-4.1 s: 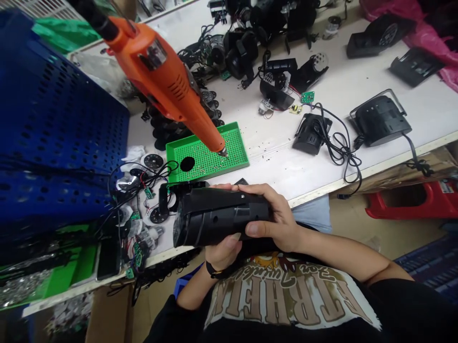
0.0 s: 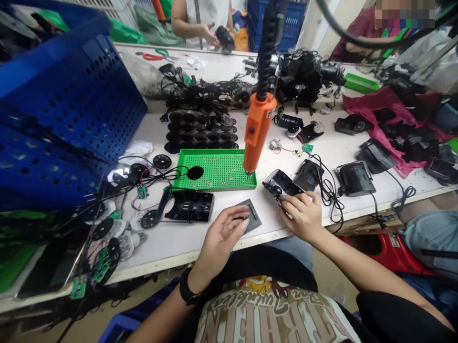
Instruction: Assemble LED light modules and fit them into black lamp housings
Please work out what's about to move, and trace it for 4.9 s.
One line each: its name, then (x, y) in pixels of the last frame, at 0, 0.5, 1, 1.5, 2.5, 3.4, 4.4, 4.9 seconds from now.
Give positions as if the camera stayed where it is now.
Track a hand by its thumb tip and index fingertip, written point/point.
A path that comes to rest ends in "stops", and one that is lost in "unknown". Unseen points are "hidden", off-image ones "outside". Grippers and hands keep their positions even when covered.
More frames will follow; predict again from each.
black housing half-shell: (283, 189) (262, 217) (280, 202) (283, 200) (275, 198) stops
round white LED module with wires: (318, 128) (318, 128) (316, 128) (391, 69) (267, 227) (260, 222) (256, 215) (246, 220)
black perforated disc: hidden hidden hidden hidden (266, 214) (259, 208) (254, 207) (248, 216)
square dark plastic holder plate: (248, 216) (247, 216) (246, 215) (246, 215) (246, 215) hidden hidden (238, 219)
left hand: (248, 222)/(245, 209) (257, 213)/(247, 193) (279, 199)/(266, 182) (278, 197)/(272, 184) (263, 229)/(266, 206) (255, 225)/(259, 197) (251, 216)/(254, 203) (239, 224)/(234, 208)
right hand: (280, 205)/(280, 208) (293, 178)/(291, 169) (293, 134)/(298, 132) (396, 56)/(386, 73) (273, 219)/(272, 197) (254, 215)/(253, 184) (253, 234)/(242, 199) (250, 233)/(237, 206)

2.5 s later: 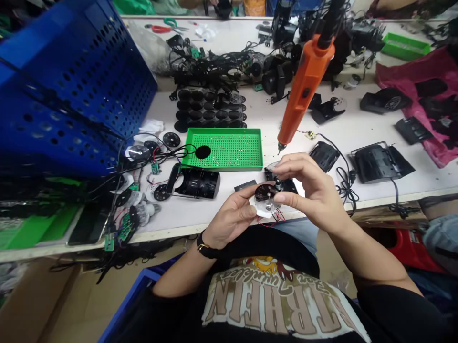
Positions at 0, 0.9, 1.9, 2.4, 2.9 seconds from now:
orange electric screwdriver: (304, 88) (304, 88) (304, 88) (304, 88) (258, 73)
round white LED module with wires: (264, 203) (256, 197) (256, 192) (248, 198) (247, 200)
black perforated disc: (266, 191) (254, 183) (256, 185) (247, 194) (242, 195)
square dark plastic holder plate: (245, 189) hidden hidden (240, 196) (249, 207)
left hand: (261, 206)/(268, 186) (253, 201)/(262, 176) (252, 194)/(257, 183) (241, 202)/(237, 187) (255, 203)/(250, 186)
right hand: (272, 197)/(273, 174) (253, 191)/(254, 160) (253, 211)/(244, 177) (252, 212)/(241, 185) (248, 94)/(257, 61)

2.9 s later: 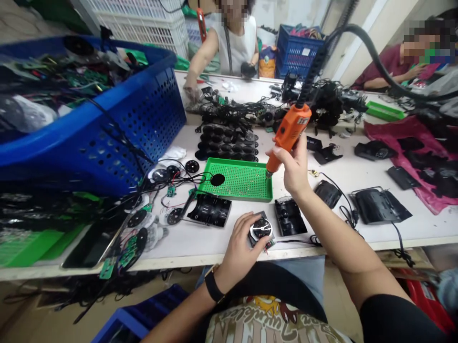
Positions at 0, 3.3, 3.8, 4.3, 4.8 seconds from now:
orange electric screwdriver: (288, 136) (347, 203) (333, 205) (335, 206) (326, 192)
black perforated disc: (260, 227) (258, 184) (253, 191) stops
square dark plastic holder plate: (262, 239) (254, 239) (257, 231) (256, 239) (253, 231)
left hand: (265, 235)/(261, 217) (257, 189)/(261, 181) (270, 237)/(266, 216) (266, 235)/(277, 238) (261, 245)/(268, 232)
right hand: (274, 145)/(281, 122) (316, 193)/(314, 177) (287, 219)/(306, 183) (296, 216)/(315, 188) (287, 209)/(304, 173)

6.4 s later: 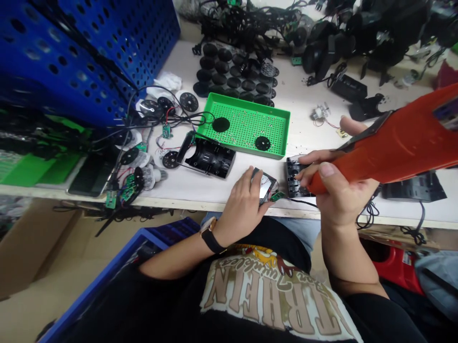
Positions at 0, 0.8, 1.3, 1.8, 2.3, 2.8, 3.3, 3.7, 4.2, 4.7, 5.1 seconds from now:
orange electric screwdriver: (397, 145) (395, 157) (363, 154) (351, 154) (353, 145) (346, 125) (320, 142) (323, 146) (326, 158) (301, 152) (391, 147)
round white LED module with wires: (265, 187) (269, 182) (258, 184) (251, 181) (250, 182) (250, 185) (240, 190) (237, 188) (235, 193) (241, 192) (246, 191)
square dark plastic holder plate: (266, 186) (268, 183) (254, 184) (248, 180) (248, 181) (249, 184) hidden hidden hidden hidden (248, 193)
left hand: (271, 200)/(263, 169) (271, 198)/(270, 200) (270, 188)/(273, 175) (267, 187)/(270, 177) (269, 188)/(270, 177) (269, 188)/(269, 176) (265, 188)/(258, 165) (264, 189)/(260, 166) (266, 189)/(258, 162) (266, 189)/(263, 169) (272, 192)/(268, 172)
right hand: (317, 165)/(345, 122) (315, 172)/(319, 143) (295, 165)/(295, 149) (281, 163)/(281, 151) (285, 153)/(288, 146) (282, 144)/(287, 139) (255, 161)/(262, 149) (256, 163)/(263, 151) (255, 168)/(257, 164) (241, 169)/(246, 163) (307, 149)/(303, 143)

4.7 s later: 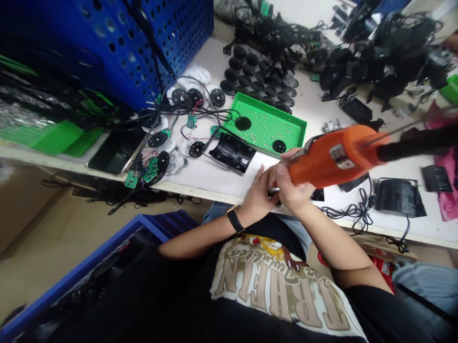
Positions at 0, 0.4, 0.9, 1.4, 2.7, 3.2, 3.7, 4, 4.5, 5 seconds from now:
orange electric screwdriver: (333, 158) (415, 163) (423, 158) (429, 178) (377, 159) (363, 167) (361, 167) (394, 162) (403, 163) (410, 188)
left hand: (278, 189)/(279, 170) (287, 191)/(286, 172) (290, 192)/(290, 176) (296, 195)/(290, 195) (272, 200)/(284, 191) (274, 200)/(284, 191) (275, 201)/(286, 193) (272, 201)/(283, 194) (285, 189)/(288, 180) (290, 192)/(293, 193)
right hand: (276, 165)/(276, 161) (348, 155)/(337, 151) (355, 156)/(353, 149) (375, 173)/(367, 169) (331, 164)/(341, 146) (309, 164)/(304, 172) (291, 169)/(296, 161) (331, 160)/(323, 165) (332, 164)/(333, 164) (369, 182)/(376, 170)

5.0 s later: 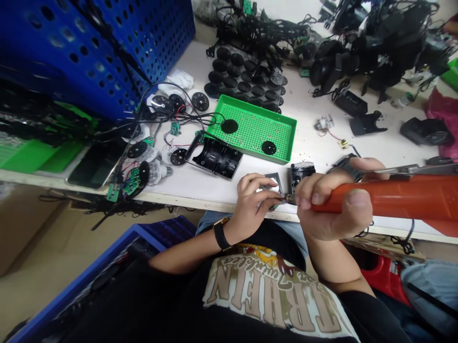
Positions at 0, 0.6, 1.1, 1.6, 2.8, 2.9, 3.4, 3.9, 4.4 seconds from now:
orange electric screwdriver: (394, 198) (393, 196) (374, 154) hidden (309, 145) (339, 139) (385, 83) (418, 130) (352, 133)
round white LED module with wires: (268, 190) (267, 190) (268, 186) (267, 187) (264, 189) (268, 188) (268, 188) (275, 186) (277, 190)
square dark plastic holder plate: (270, 186) (267, 188) (269, 186) (266, 191) (266, 190) (266, 190) (270, 188) (265, 188) (279, 190)
left hand: (279, 197)/(282, 198) (281, 195)/(277, 185) (272, 187)/(275, 178) (269, 185)/(275, 180) (266, 187)/(267, 178) (268, 188)/(268, 174) (267, 188)/(267, 176) (292, 207)/(301, 200) (275, 195)/(292, 186)
right hand: (348, 190)/(354, 176) (348, 185)/(352, 171) (301, 163)/(309, 151) unknown

